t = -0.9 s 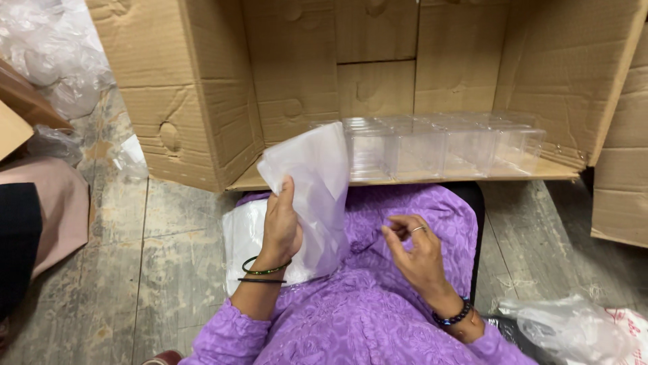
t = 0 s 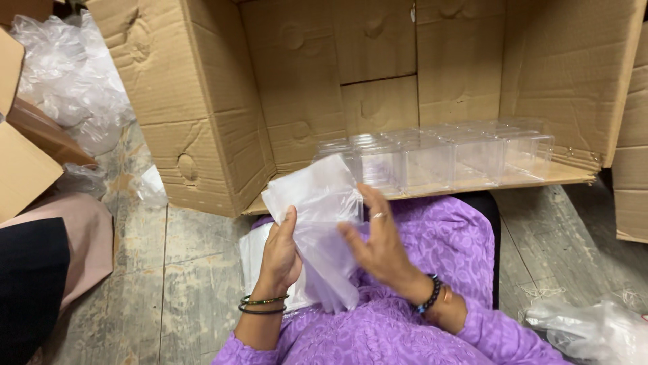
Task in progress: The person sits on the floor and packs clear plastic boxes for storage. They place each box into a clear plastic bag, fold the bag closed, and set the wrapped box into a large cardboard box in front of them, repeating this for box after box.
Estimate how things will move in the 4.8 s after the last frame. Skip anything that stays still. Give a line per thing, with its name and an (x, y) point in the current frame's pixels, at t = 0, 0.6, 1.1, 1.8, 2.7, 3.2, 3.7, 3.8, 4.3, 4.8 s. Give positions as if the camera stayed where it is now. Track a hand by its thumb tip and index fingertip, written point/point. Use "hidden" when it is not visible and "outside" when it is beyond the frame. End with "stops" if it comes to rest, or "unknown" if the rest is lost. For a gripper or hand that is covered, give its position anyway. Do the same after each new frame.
bunch of clear plastic bags: (319, 223) (320, 228) (330, 241) (327, 253) (315, 298) (315, 210) (301, 271) (301, 274) (220, 300) (218, 237)
clear plastic box: hidden (330, 176) (330, 176) (330, 176) (330, 176) (331, 181) (295, 247) (294, 252) (190, 258) (189, 248)
left hand: (292, 208)/(309, 199) (296, 213)/(302, 190) (325, 210)/(320, 206) (329, 230)/(321, 219) (299, 258)/(310, 257) (312, 168)/(312, 160) (274, 234)/(281, 233) (274, 240)/(283, 240) (174, 264)/(193, 263) (199, 218)/(212, 210)
right hand: (344, 226)/(362, 188) (340, 209)/(334, 203) (345, 216)/(345, 196) (357, 217)/(353, 215) (366, 248)/(362, 242) (356, 163)/(357, 163) (320, 221)/(313, 219) (322, 219)/(315, 218) (308, 244)/(309, 238) (307, 242)/(309, 219)

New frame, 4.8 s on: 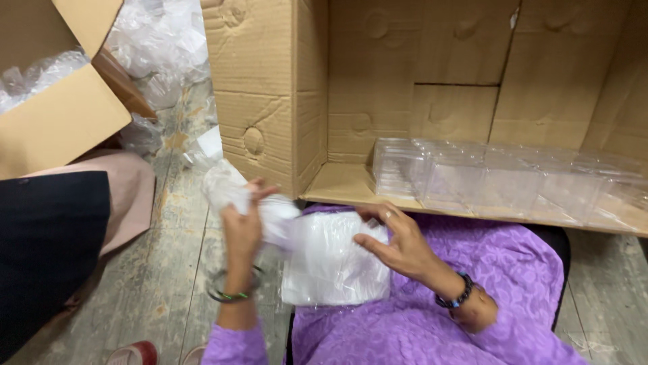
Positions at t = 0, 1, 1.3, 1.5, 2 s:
bunch of clear plastic bags: (265, 215) (367, 225) (374, 229) (373, 227) (389, 229)
clear plastic box: (237, 220) (247, 197) stops
left hand: (252, 193)/(264, 187) (393, 221)/(388, 221) (395, 223)/(389, 230) (398, 222)/(387, 238) (392, 191)/(393, 186)
right hand: (359, 241)/(363, 218) (408, 229)/(403, 223) (409, 225)/(404, 226) (416, 227)/(412, 229) (455, 200)/(456, 191)

